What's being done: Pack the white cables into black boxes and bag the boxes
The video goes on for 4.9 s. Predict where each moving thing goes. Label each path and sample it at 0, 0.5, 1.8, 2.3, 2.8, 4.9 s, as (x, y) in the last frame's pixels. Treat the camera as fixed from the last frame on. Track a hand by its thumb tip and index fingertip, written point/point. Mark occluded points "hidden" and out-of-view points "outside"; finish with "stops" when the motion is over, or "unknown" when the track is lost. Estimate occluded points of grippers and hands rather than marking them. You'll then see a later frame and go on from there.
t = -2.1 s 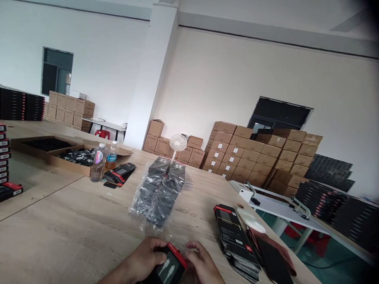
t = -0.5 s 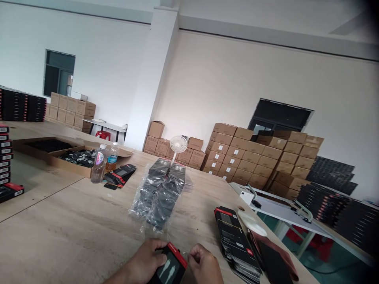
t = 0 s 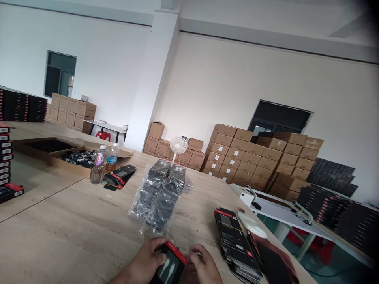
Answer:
black and red cable box: (169, 266) (172, 270) (183, 255) (186, 253) (195, 246) (178, 219)
clear plastic bag: (179, 242) (181, 248) (185, 240) (188, 246) (195, 246) (178, 219)
black and red cable box: (9, 192) (9, 192) (9, 192) (9, 192) (9, 192) outside
left hand: (166, 259)/(177, 254) (167, 267)/(178, 263) (177, 254)/(174, 242) outside/(173, 265) outside/(181, 277) outside

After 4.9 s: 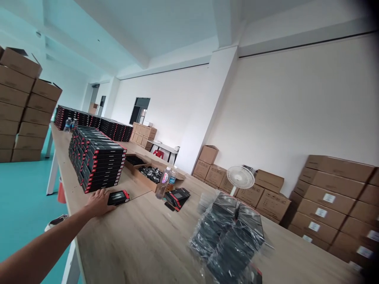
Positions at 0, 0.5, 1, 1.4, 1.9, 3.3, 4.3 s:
black and red cable box: (117, 198) (169, 254) outside outside outside outside outside
left hand: (115, 205)/(113, 193) (162, 230)/(184, 252) outside outside outside outside outside

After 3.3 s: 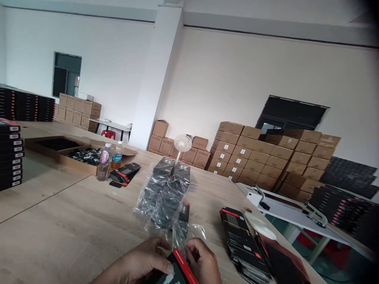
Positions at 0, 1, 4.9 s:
black and red cable box: (175, 272) (172, 267) (188, 259)
clear plastic bag: (187, 239) (184, 237) (190, 250)
left hand: (165, 271)/(171, 249) (170, 263)/(167, 235) (170, 275)/(170, 256)
right hand: (188, 246)/(188, 256) (195, 250)/(183, 250) unknown

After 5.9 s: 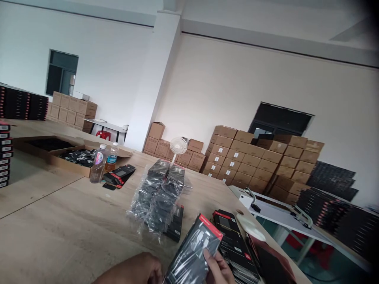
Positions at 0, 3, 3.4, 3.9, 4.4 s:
black and red cable box: (193, 254) (179, 219) stops
clear plastic bag: (193, 254) (179, 219) stops
clear plastic bag: hidden hidden outside (274, 283) (200, 245)
left hand: outside (162, 248)/outside outside/(173, 252) outside/(170, 244) (157, 282)/(173, 256)

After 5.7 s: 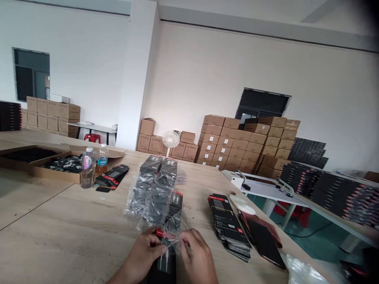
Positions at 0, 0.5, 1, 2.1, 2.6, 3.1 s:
black and red cable box: (163, 256) (163, 257) (170, 269) (163, 258) (166, 262) (164, 255)
left hand: (169, 246)/(165, 254) (166, 246)/(167, 251) (158, 271)/(165, 240) (161, 251)/(170, 240) (159, 259)/(172, 246) (161, 249)/(171, 236)
right hand: (185, 242)/(180, 243) (182, 238)/(179, 240) (179, 244)/(177, 252) (186, 245)/(185, 252) (180, 243)/(183, 244) (185, 243)/(184, 250)

